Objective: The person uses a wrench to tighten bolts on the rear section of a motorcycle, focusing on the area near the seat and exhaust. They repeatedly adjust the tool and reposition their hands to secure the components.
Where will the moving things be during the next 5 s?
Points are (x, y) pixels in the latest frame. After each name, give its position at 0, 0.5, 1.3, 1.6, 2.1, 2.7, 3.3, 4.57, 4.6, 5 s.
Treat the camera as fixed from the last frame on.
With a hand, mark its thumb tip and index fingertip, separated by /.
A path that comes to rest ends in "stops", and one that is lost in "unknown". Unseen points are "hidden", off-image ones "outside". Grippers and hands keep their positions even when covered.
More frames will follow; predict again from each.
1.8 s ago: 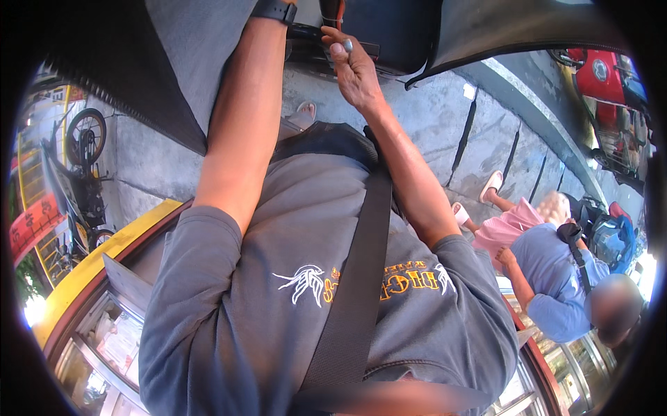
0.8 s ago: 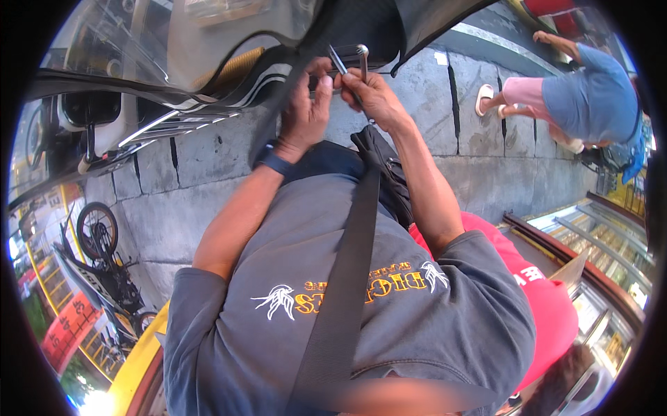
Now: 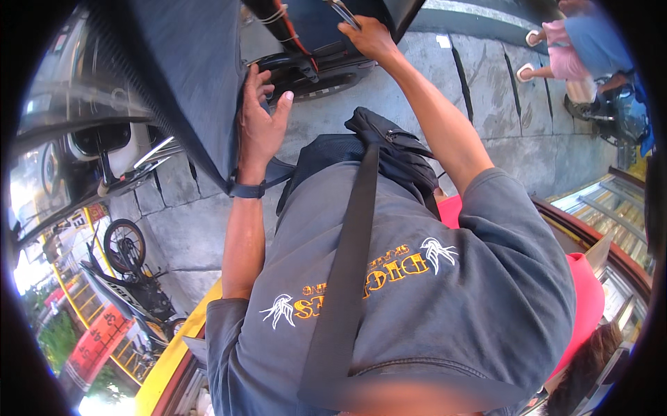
long offset double-ring wrench: (344, 17) (383, 10) hidden hidden hidden (366, 49) (341, 110) hidden hidden (352, 91)
short silver combination wrench: (352, 18) (391, 13) hidden hidden hidden (368, 40) (335, 19) (323, 26) (320, 28) (323, 58)
dark zippered canvas flap with window: (182, 78) (358, 153) stops
left hand: (293, 96)/(263, 67) (311, 71)/(296, 60) (310, 69)/(292, 66) (303, 97)/(292, 88) (314, 102)/(303, 100) (359, 50)/(355, 45) (312, 115)/(301, 118) (313, 90)/(301, 94) (313, 90)/(301, 94) (316, 93)/(307, 92)
right hand: (341, 27)/(350, 31) (374, 17)/(381, 18) unknown

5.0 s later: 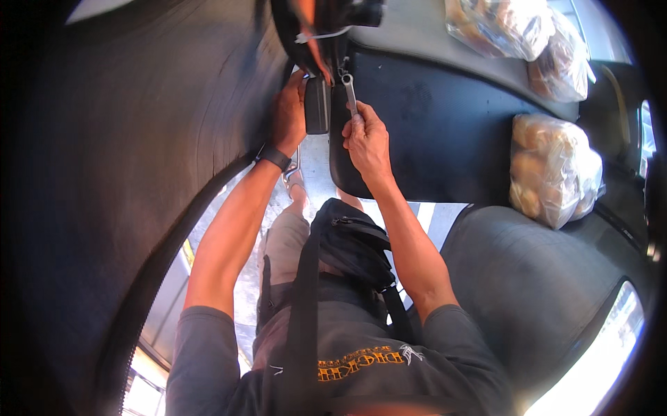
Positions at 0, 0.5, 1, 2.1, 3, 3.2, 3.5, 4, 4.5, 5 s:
long offset double-ring wrench: (295, 130) hidden hidden (321, 167) (376, 139) (393, 128) (419, 124) (359, 175) (335, 193) (308, 177)
short silver combination wrench: (353, 108) (346, 101) (349, 101) (339, 183) (364, 148) (359, 136) (334, 147) (351, 191) (339, 178) (359, 161)
left hand: (306, 85)/(312, 75) (317, 95)/(313, 80) (314, 92)/(312, 75) (316, 148)/(308, 130) (359, 149)/(364, 142) (361, 141)/(365, 137) (328, 163)/(337, 148) (343, 202)/(353, 194) (334, 192)/(344, 178) (317, 161)/(314, 145)
right hand: (357, 114)/(355, 103) (348, 107)/(351, 88) (347, 107)/(349, 88) (343, 181)/(329, 187) (361, 157)/(350, 147) (377, 160)/(369, 134) (408, 137)/(406, 123) (335, 184)/(324, 191) (346, 179)/(325, 200) (359, 170)/(355, 165)

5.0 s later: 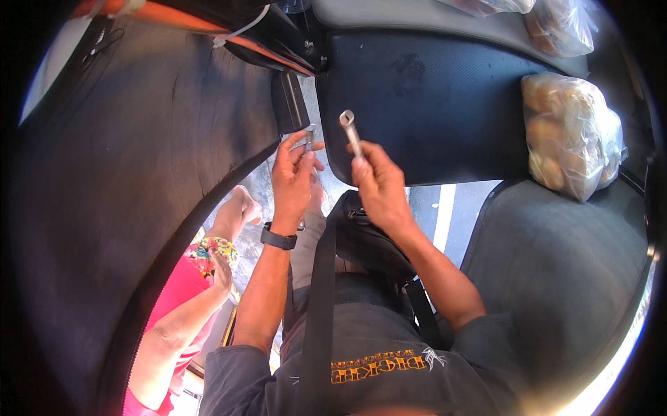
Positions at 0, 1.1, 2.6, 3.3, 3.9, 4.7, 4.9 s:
long offset double-ring wrench: (307, 172) (349, 151) (372, 97) (353, 109) (357, 106) (359, 123) (377, 122)
short silver combination wrench: (356, 148) (372, 157) (288, 162) hidden hidden (341, 154) (374, 181)
left hand: (314, 153)/(310, 137) (354, 113)/(344, 92) (289, 173)/(283, 144) (293, 117)/(296, 110) (295, 135)/(301, 137) (355, 168)/(362, 143) (370, 181)/(390, 165)
right hand: (357, 157)/(354, 153) (348, 166)/(357, 153) (371, 104)/(373, 83) (349, 78)/(350, 62) (344, 72)/(340, 68) (358, 87)/(346, 81) (378, 94)/(362, 88)

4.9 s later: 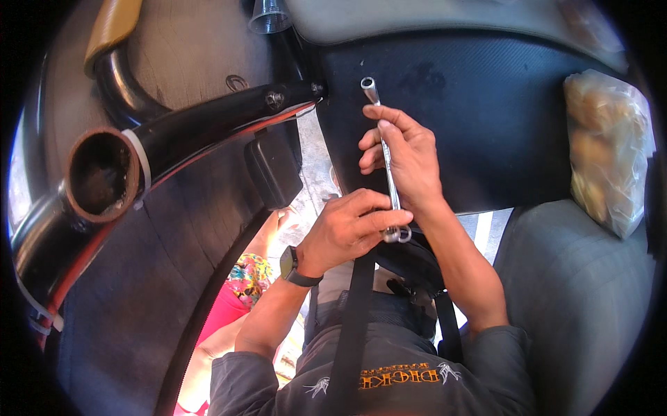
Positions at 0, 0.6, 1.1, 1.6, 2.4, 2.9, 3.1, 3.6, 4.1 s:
long offset double-ring wrench: (387, 158) (394, 142) (352, 139) (341, 143) (442, 142) (368, 136) (355, 142) (345, 150) (358, 140)
short silver combination wrench: (384, 231) (338, 171) (306, 180) (289, 160) (312, 162) hidden hidden hidden hidden
left hand: (381, 227)/(399, 215) (353, 138)/(361, 122) (298, 163)/(297, 143) (281, 153)/(282, 139) (312, 163)/(308, 145) (272, 143)/(275, 124) (277, 135)/(276, 121) (284, 124)/(286, 117) (292, 127)/(294, 116)
right hand: (384, 123)/(365, 117) (396, 160)/(389, 127) (352, 150)/(353, 106) (340, 159)/(344, 109) (405, 128)/(406, 119) (367, 138)/(364, 130) (350, 150)/(356, 138) (335, 153)/(348, 137) (344, 140)/(351, 130)

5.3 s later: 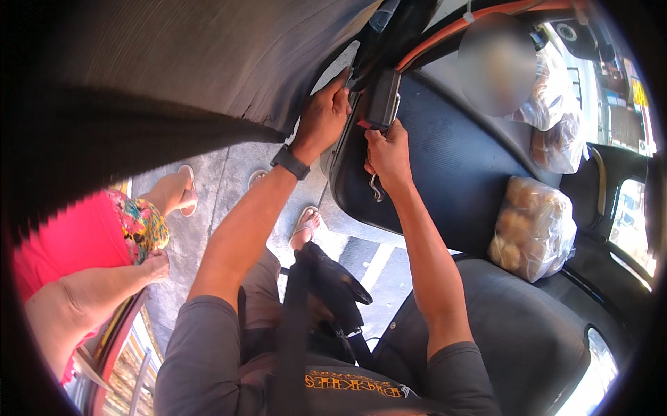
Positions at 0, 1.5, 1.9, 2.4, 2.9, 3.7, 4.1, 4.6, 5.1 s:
short silver combination wrench: (342, 94) (344, 77) (343, 81) (342, 77) (349, 85) (345, 87) (344, 76) stops
left hand: (344, 90)/(347, 69) (353, 81)/(358, 71) (350, 93)/(352, 66) (346, 84)/(352, 67) (353, 87)/(357, 67) (346, 91)/(347, 71) (348, 76)/(359, 73) (353, 82)/(359, 68) (349, 95)/(349, 67)

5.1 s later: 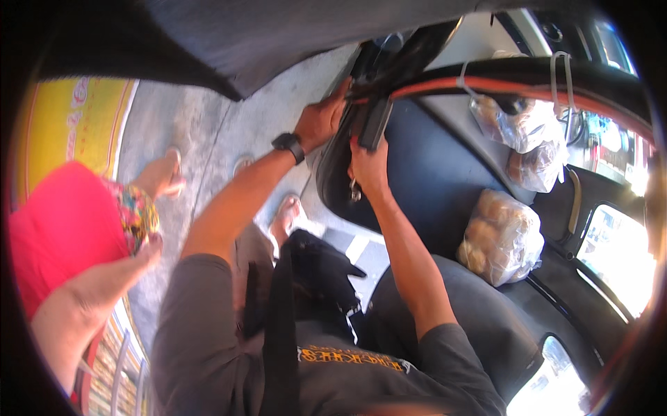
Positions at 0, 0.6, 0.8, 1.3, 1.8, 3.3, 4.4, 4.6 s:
short silver combination wrench: (343, 91) (342, 92) (344, 86) (333, 83) (322, 81) hidden (326, 100) (328, 97)
left hand: (344, 104)/(348, 78) (341, 100)/(345, 80) (347, 94)/(352, 79) (344, 102)/(350, 79) (324, 97)/(323, 72) (353, 111)/(355, 82) (342, 92)/(353, 80) (342, 88)/(352, 81)

